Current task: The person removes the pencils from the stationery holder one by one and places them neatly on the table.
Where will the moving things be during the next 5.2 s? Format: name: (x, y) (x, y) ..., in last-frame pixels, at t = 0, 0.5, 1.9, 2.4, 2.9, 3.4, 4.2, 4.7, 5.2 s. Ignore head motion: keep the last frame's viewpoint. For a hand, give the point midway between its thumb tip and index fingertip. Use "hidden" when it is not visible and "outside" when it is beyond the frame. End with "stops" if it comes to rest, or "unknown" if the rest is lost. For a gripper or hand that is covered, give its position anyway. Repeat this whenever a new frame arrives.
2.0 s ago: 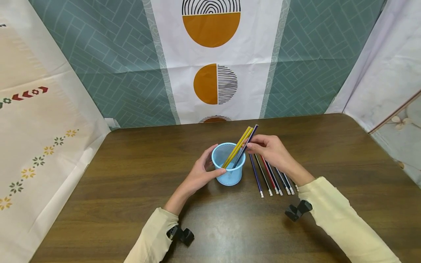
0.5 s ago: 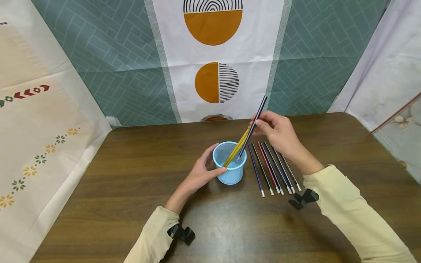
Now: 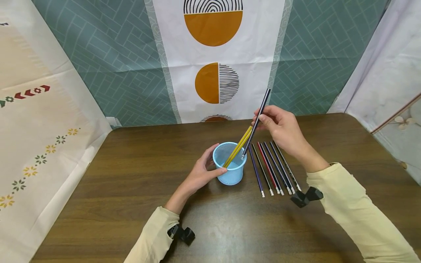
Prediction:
dark blue striped pencil: (257, 123) (258, 126) (268, 142) (270, 146) (276, 150) (280, 153) (286, 155) (290, 157) (291, 161)
right hand: (255, 116) (255, 118) (263, 130) (265, 133) (269, 136) (273, 139) (277, 141) (281, 143) (282, 148)

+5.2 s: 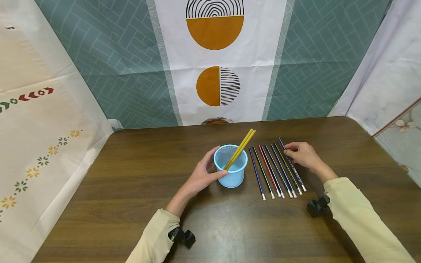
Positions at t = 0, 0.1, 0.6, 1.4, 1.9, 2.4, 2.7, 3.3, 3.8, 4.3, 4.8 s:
right hand: (283, 151) (283, 151) (284, 153) (284, 154) (284, 153) (284, 152) (282, 150) (270, 147) (259, 147) (249, 148) (244, 149)

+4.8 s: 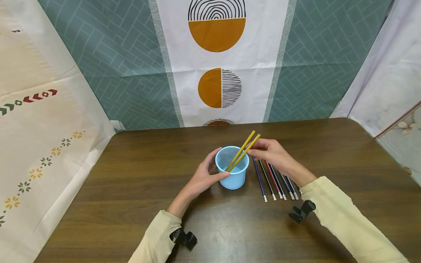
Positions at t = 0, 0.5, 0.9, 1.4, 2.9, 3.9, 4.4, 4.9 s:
yellow pencil: (244, 153) (244, 154) (243, 154) (245, 153) (251, 142) (259, 130) (267, 127) (274, 131)
right hand: (246, 151) (245, 152) (244, 151) (246, 151) (252, 135) (260, 121) (267, 118) (274, 121)

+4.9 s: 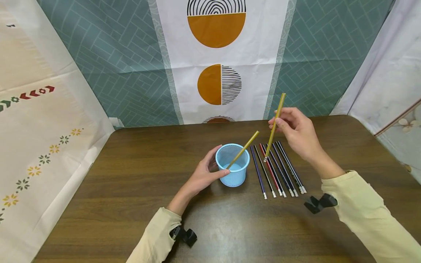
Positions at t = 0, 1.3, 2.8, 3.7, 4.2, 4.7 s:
yellow pencil: (274, 128) (286, 141) (299, 158) (300, 164) (300, 166) (299, 168)
right hand: (274, 118) (282, 128) (292, 143) (292, 152) stops

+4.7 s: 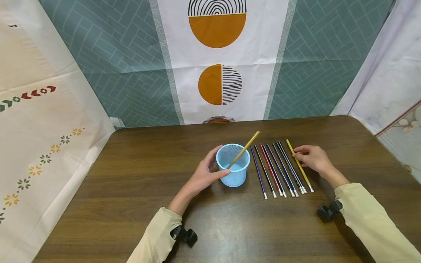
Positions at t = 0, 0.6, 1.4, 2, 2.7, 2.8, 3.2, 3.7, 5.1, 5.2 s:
right hand: (293, 154) (293, 154) (292, 150) (277, 149) (257, 148) (254, 147) (247, 147) (243, 146) (246, 139) (246, 138)

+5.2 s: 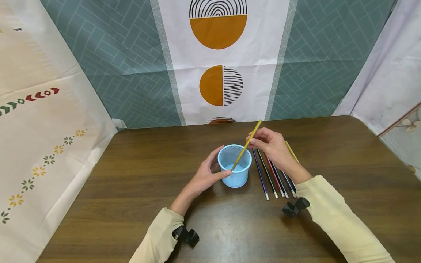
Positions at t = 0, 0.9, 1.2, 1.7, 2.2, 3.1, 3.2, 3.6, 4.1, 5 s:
yellow pencil: (247, 145) (256, 135) (260, 130) (271, 125) (273, 132) (283, 142) (285, 143) (290, 146) (296, 153) (310, 162)
right hand: (248, 139) (258, 126) (263, 121) (272, 117) (272, 122) (279, 126) (280, 127) (284, 130) (288, 136) (300, 148)

